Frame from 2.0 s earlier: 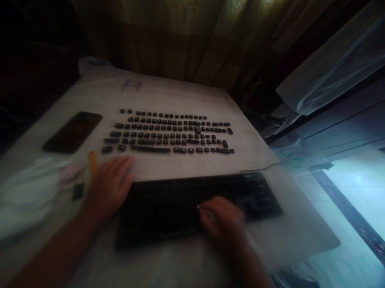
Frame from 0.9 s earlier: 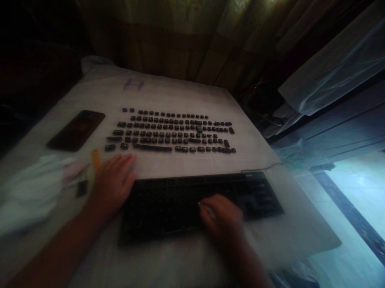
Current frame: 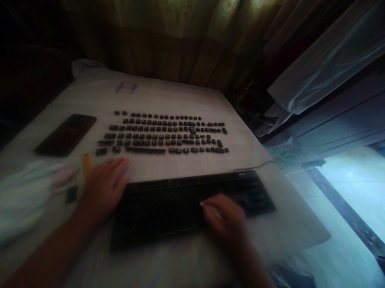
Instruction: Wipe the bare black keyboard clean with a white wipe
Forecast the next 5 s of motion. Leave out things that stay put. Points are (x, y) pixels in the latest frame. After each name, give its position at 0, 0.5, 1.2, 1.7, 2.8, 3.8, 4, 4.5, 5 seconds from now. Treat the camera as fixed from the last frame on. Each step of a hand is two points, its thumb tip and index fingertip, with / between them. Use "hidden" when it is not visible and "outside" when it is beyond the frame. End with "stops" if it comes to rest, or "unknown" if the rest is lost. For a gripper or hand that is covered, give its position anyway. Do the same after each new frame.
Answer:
small white wipe: (210, 209) (208, 209) (208, 209) (208, 209) (216, 208) (215, 208) (215, 208) (230, 203) (222, 207)
right hand: (208, 203)/(203, 208) (206, 204)/(201, 209) (205, 204)/(201, 209) (206, 202)/(201, 207) (214, 202)/(209, 206) (213, 202)/(208, 206) (213, 202)/(208, 206) (224, 198)/(219, 202) (219, 201)/(214, 204)

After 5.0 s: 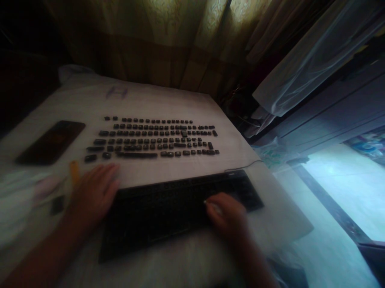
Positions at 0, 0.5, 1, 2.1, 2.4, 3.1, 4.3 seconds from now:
small white wipe: (214, 206) (214, 206) (213, 206) (223, 204) (220, 205) (220, 205) (249, 190)
left hand: (114, 180)/(117, 167) (115, 180)/(117, 167) (115, 180)/(116, 167) (113, 181)/(116, 168) (114, 180)/(116, 168) (115, 180)/(115, 167) (104, 180)/(109, 162)
right hand: (211, 201)/(206, 204) (211, 199)/(207, 204) (210, 200)/(207, 205) (219, 199)/(215, 203) (218, 199)/(213, 203) (217, 199)/(212, 203) (247, 184)/(243, 186)

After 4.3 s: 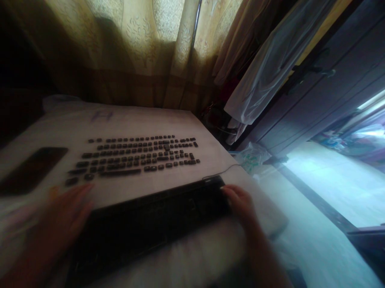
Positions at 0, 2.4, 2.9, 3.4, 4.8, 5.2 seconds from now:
small white wipe: (226, 193) (215, 205) (214, 205) (215, 205) (222, 203) (220, 204)
right hand: (223, 188)/(221, 190) (213, 201)/(210, 203) (212, 200)/(209, 204) (212, 201)/(209, 204) (219, 199)/(216, 202) (217, 200)/(214, 203)

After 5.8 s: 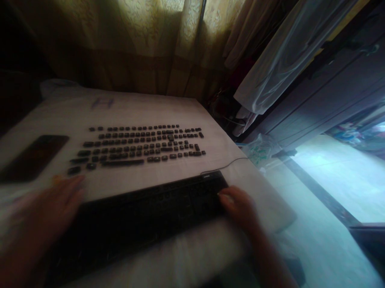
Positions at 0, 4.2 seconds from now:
small white wipe: (227, 198) (230, 189)
right hand: (222, 194)/(219, 196) (229, 188)/(224, 189)

